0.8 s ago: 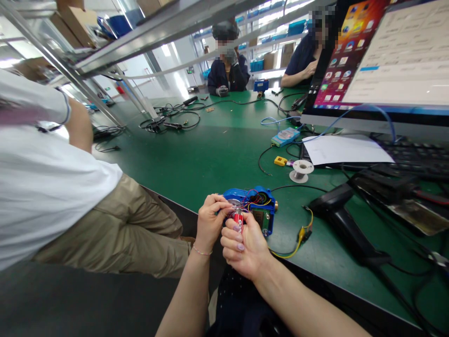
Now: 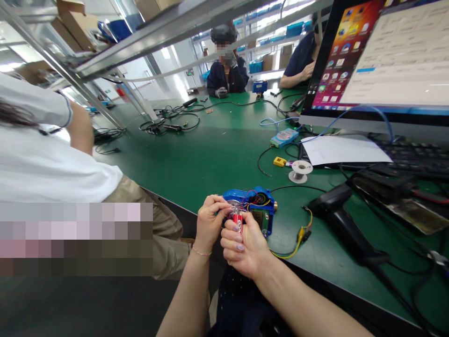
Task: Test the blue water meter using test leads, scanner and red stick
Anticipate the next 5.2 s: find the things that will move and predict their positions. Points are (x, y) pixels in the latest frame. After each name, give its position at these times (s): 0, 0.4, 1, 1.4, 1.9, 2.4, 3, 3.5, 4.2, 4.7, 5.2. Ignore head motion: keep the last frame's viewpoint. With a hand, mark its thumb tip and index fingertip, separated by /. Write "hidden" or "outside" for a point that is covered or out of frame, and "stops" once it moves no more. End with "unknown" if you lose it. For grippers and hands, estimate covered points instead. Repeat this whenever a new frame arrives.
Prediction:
red lighter: (238, 223) (239, 226) (242, 226) (242, 229) (240, 229) (239, 230) (236, 232) (288, 193) stops
left hand: (230, 206)/(232, 209) (230, 206)/(231, 210) (229, 205)/(229, 210) (229, 204)/(230, 209) (230, 204)/(230, 209) (229, 205)/(229, 209) (229, 205)/(230, 209) (236, 209)/(234, 203) (236, 205)/(237, 208) (235, 206)/(235, 197) (237, 203)/(238, 207)
right hand: (237, 213)/(240, 230) (242, 210)/(241, 231) (241, 212)/(240, 225) (242, 213)/(240, 226) (242, 212)/(237, 226) (242, 211)/(238, 230) (235, 216)/(233, 236) (289, 197)/(289, 195) (243, 203)/(244, 205) (246, 204)/(244, 202) (243, 204)/(247, 205)

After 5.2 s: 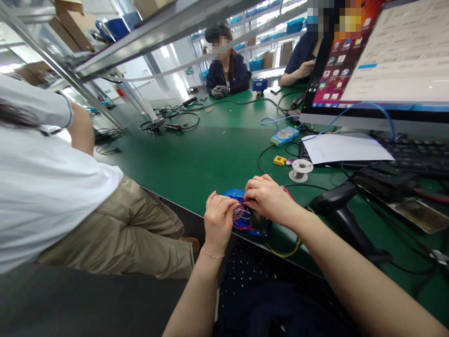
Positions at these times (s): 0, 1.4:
blue water meter: (247, 213) (247, 187)
left hand: (237, 203)/(238, 206) (243, 203)/(224, 169)
right hand: (243, 203)/(247, 204) (342, 236)/(335, 228)

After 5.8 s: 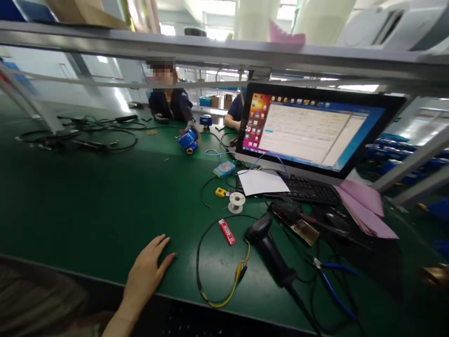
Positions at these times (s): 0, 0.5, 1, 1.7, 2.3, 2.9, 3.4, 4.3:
blue water meter: hidden (194, 226) (178, 226) stops
left hand: (172, 252)/(168, 239) (162, 252)/(146, 233) (179, 246)/(153, 211) (172, 211)/(172, 214) (165, 213)/(167, 218) stops

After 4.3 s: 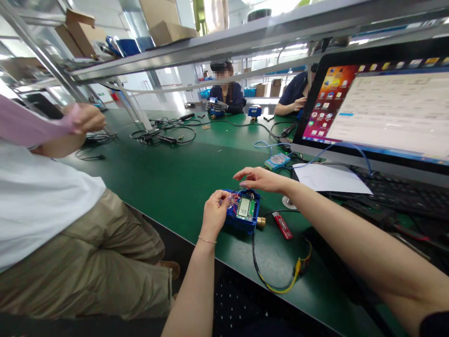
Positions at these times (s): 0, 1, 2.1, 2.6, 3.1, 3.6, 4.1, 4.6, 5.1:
red lighter: (282, 225) (282, 225) (282, 225) (282, 225) (282, 225) (282, 225) (279, 221) (292, 242) (282, 247)
blue water meter: (242, 210) (240, 212) (248, 233) (248, 241) (252, 240) (253, 237) (253, 237) (252, 236) (250, 235)
left hand: (230, 196)/(231, 201) (233, 197)/(227, 200) (251, 210)/(244, 210) (248, 215)/(243, 216) (253, 221)/(245, 221) (250, 218)/(246, 222) (250, 217)/(247, 222) (253, 221)/(252, 225) (253, 220)/(252, 225)
right hand: (242, 185)/(236, 181) (359, 210)/(352, 207) (365, 296)/(353, 292) outside (381, 285)/(371, 276) (331, 253)/(340, 238) (286, 229)/(283, 221) (290, 241)/(280, 234) (273, 225)/(284, 250)

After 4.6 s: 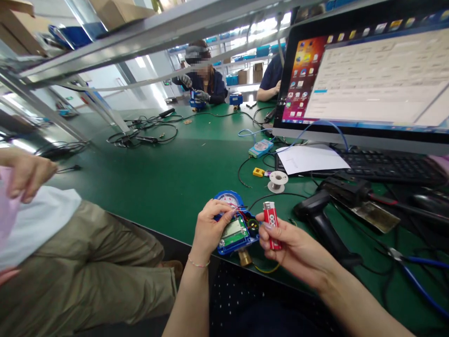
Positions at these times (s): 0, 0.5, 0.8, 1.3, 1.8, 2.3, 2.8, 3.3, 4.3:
left hand: (234, 211)/(233, 216) (233, 210)/(233, 215) (235, 213)/(234, 216) (238, 219)/(234, 220) stops
right hand: (265, 226)/(260, 220) (255, 212)/(264, 235) (252, 213)/(260, 230) (252, 213)/(253, 228) (257, 205)/(257, 228) (256, 201)/(261, 227) (255, 209)/(264, 224) (255, 209)/(262, 224) (254, 204)/(263, 228)

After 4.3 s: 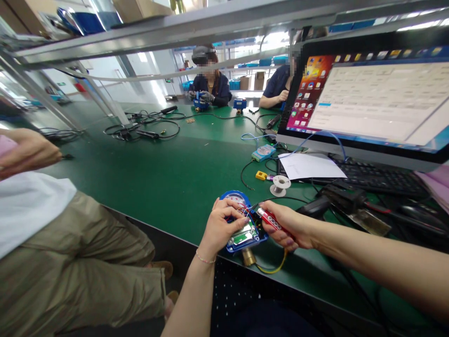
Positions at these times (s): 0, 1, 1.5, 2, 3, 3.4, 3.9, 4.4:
red lighter: (272, 222) (274, 224) (274, 224) (273, 224) (272, 223) (273, 221) (272, 220) (271, 195)
left hand: (248, 219)/(244, 222) (251, 218)/(248, 220) (251, 220)/(248, 221) (251, 220)/(248, 220) (249, 219)/(247, 220) (247, 219)/(245, 221) (248, 221)/(245, 221) (238, 205)/(237, 205)
right hand: (261, 205)/(272, 228) (263, 211)/(272, 229) (262, 210)/(271, 229) (262, 206)/(273, 231) (261, 204)/(271, 228) (262, 205)/(270, 225) (263, 208)/(270, 225) (255, 208)/(256, 204)

